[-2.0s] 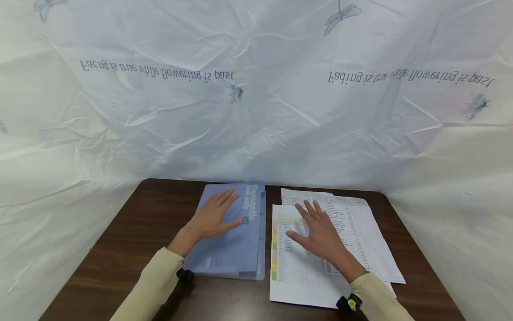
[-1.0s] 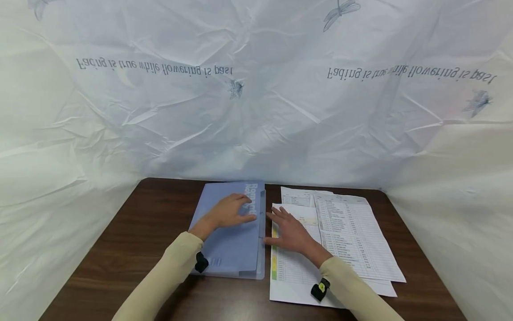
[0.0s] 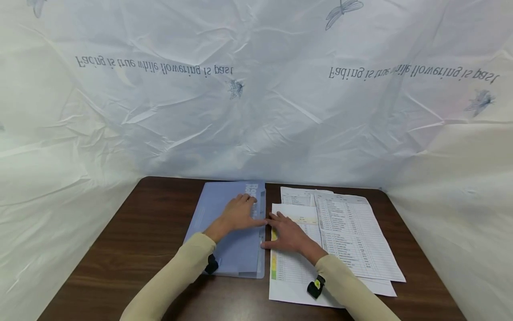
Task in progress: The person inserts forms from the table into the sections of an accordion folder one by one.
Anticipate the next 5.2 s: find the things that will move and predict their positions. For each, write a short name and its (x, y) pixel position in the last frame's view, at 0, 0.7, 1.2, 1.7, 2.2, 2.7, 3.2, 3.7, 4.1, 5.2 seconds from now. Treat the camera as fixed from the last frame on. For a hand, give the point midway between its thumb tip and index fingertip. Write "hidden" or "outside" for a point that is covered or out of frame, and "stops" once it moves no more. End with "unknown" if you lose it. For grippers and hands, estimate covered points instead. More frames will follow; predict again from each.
left hand: (263, 213) (262, 220) (262, 220) (264, 216) (262, 211) (254, 204) (247, 198) (240, 193) (233, 189) (224, 193)

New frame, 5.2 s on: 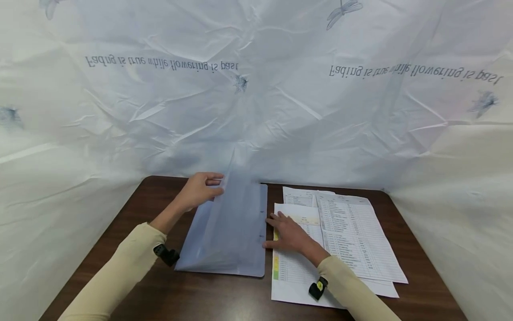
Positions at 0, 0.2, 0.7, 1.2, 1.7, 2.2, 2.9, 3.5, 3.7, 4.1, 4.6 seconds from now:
translucent blue accordion folder: (224, 221) (224, 220) (221, 207) stops
left hand: (224, 183) (223, 182) (220, 171) (218, 172) (217, 169) stops
right hand: (265, 234) (266, 232) (287, 215) (329, 218) (365, 228) (385, 244) (389, 255) (384, 255) (385, 255) (392, 254) (394, 256)

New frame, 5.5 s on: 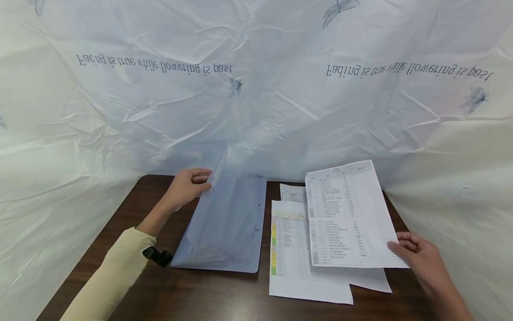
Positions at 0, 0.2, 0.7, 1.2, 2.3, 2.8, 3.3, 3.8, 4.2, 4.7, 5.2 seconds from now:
translucent blue accordion folder: (221, 217) (221, 217) (221, 217) (221, 217) (222, 218) (220, 218) (215, 218) (212, 219) (210, 219) stops
white form with dense gray table: (349, 214) (348, 210) (341, 204) (327, 195) (287, 183) (271, 184) (261, 189) (254, 193) (251, 195) stops
right hand: (391, 242) (390, 239) (383, 234) (369, 224) (329, 209) (312, 206) (299, 206) (290, 207) (286, 208) (289, 201) (282, 206)

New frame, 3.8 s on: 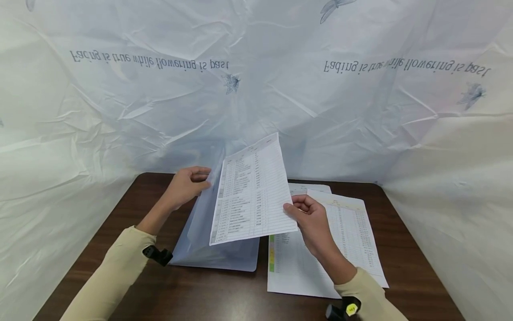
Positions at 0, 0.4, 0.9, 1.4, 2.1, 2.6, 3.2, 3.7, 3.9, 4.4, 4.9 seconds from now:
white form with dense gray table: (252, 191) (248, 192) (250, 188) (246, 190) (239, 195) (234, 196) (230, 196) (226, 197) (226, 198) stops
right hand: (287, 205) (283, 205) (287, 198) (280, 203) (271, 210) (262, 209) (253, 207) (247, 209) (249, 210) (242, 210) (236, 211)

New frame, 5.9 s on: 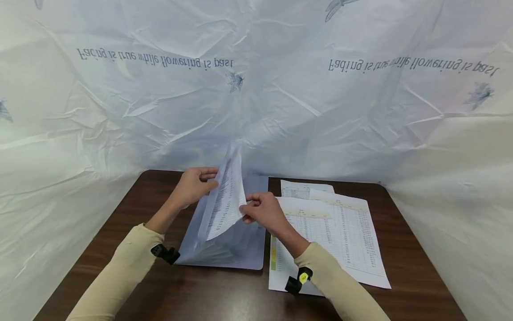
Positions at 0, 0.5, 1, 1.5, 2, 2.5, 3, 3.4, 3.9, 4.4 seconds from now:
right hand: (241, 204) (239, 205) (241, 201) (240, 201) (235, 205) (235, 206) (229, 213) (231, 210) (247, 205) (276, 211)

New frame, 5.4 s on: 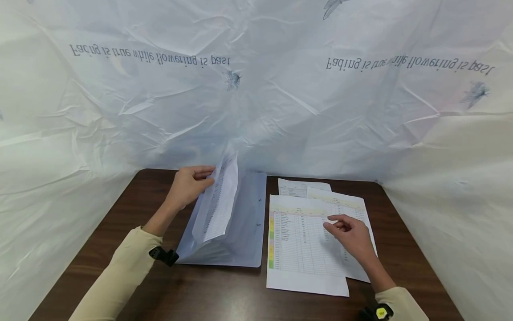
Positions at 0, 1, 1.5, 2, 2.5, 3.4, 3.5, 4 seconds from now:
white form with yellow and green margin: (305, 243) (305, 243) (305, 243) (304, 244) (305, 244) (308, 241) (309, 239) (315, 234)
right hand: (329, 224) (336, 251) (335, 253) (336, 254) (339, 253) (343, 257) (344, 255) (351, 247)

